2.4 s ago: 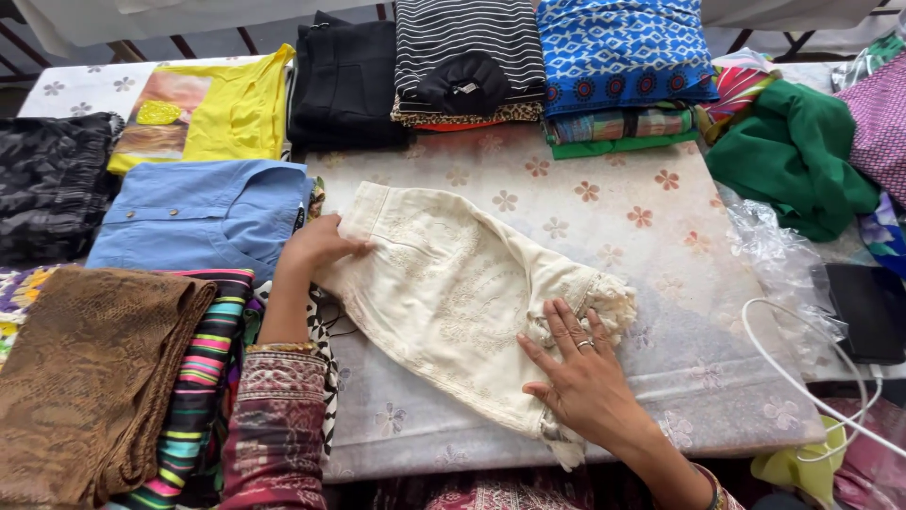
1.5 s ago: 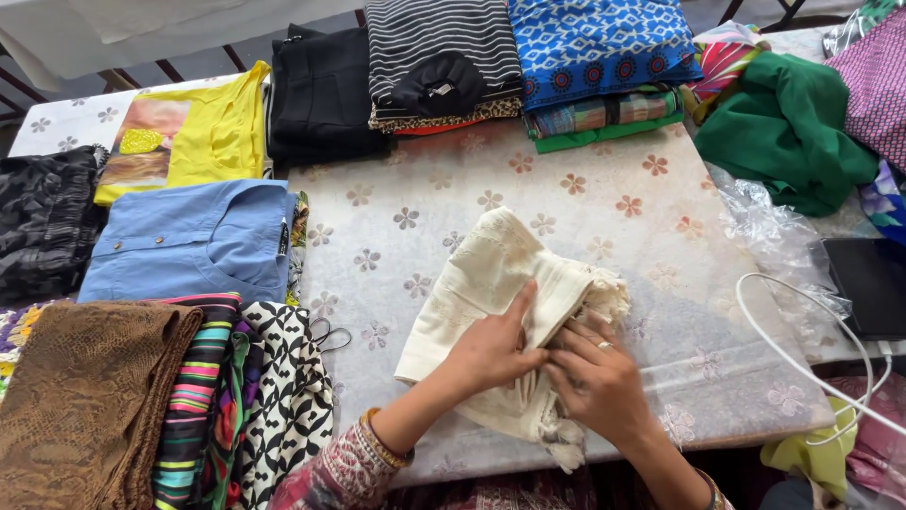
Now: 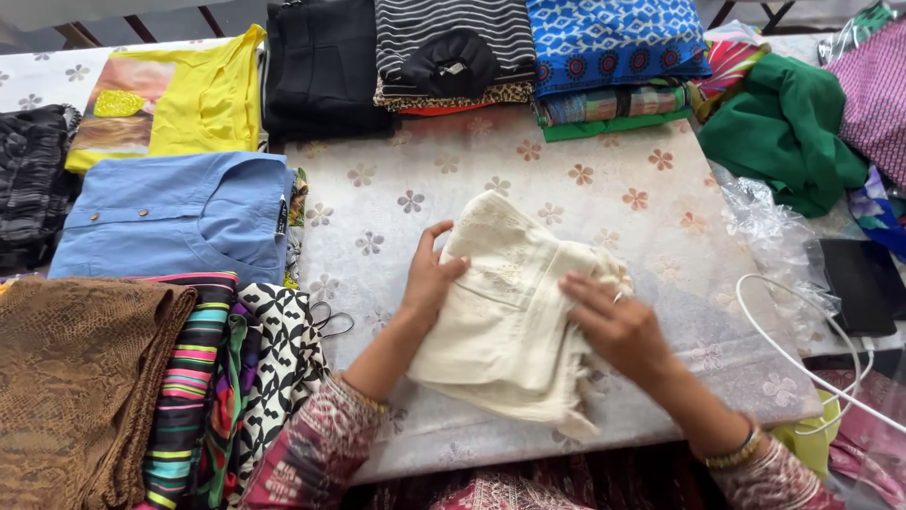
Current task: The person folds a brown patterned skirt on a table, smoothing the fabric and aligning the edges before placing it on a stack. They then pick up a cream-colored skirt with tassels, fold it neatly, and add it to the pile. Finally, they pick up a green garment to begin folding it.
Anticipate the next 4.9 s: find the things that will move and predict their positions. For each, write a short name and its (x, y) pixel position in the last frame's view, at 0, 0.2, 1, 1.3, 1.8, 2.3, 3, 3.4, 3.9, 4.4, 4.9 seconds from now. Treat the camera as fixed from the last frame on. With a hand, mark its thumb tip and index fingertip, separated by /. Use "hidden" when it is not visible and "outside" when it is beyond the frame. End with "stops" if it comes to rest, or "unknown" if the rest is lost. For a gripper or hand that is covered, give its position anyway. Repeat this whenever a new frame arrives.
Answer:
cream skirt with tassels: (517, 315) (524, 308) (579, 302) (586, 289) (601, 291) (574, 291) (514, 306) (60, 501) outside outside outside
left hand: (472, 261)/(460, 229) (467, 268)/(443, 231) (518, 272)/(492, 254) (548, 264)/(545, 220) (570, 271)/(579, 225) (516, 252)/(482, 196) (486, 272)/(430, 198) (151, 403)/(7, 357) outside outside/(6, 478) outside
right hand: (575, 310)/(567, 308) (615, 282)/(598, 281) (667, 280)/(685, 232) (592, 287)/(598, 245) (592, 302)/(610, 249) (609, 301)/(656, 238) (591, 272)/(597, 239) (330, 272)/(313, 139) outside (156, 297)/(136, 288) (98, 303)/(41, 309)

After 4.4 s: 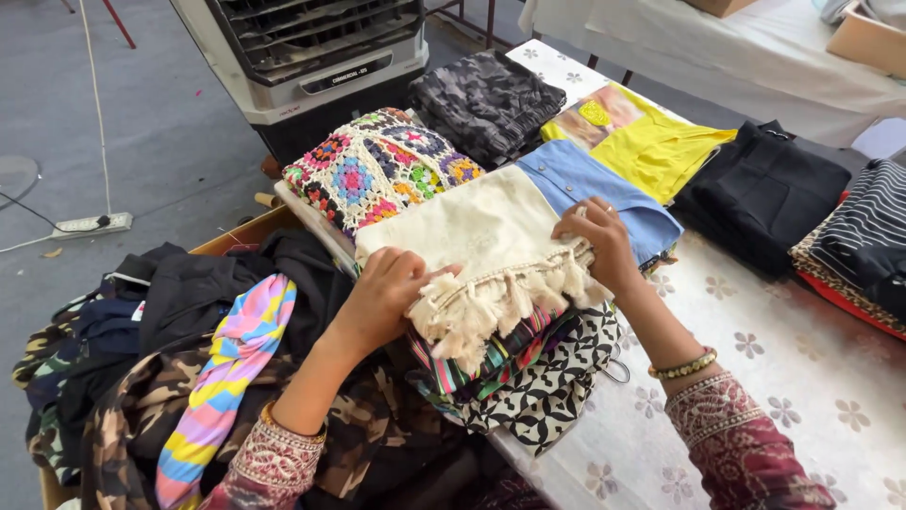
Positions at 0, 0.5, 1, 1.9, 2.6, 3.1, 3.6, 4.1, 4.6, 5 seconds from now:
cream skirt with tassels: (474, 255) (493, 262) (471, 264) (585, 276) stops
green garment: hidden hidden hidden outside outside outside (882, 473) (866, 450) outside outside
left hand: (412, 291)/(438, 268) (423, 282)/(455, 258) (460, 286)/(473, 254) outside/(865, 504) (846, 462)/(868, 448) (797, 371)/(813, 318) (687, 340)/(714, 317) (711, 324)/(697, 311) (820, 382)/(809, 374) (846, 424)/(857, 414)
right hand: (555, 240)/(557, 227) (555, 222)/(533, 201) (550, 250)/(536, 220) outside outside outside outside outside outside (835, 504)/outside

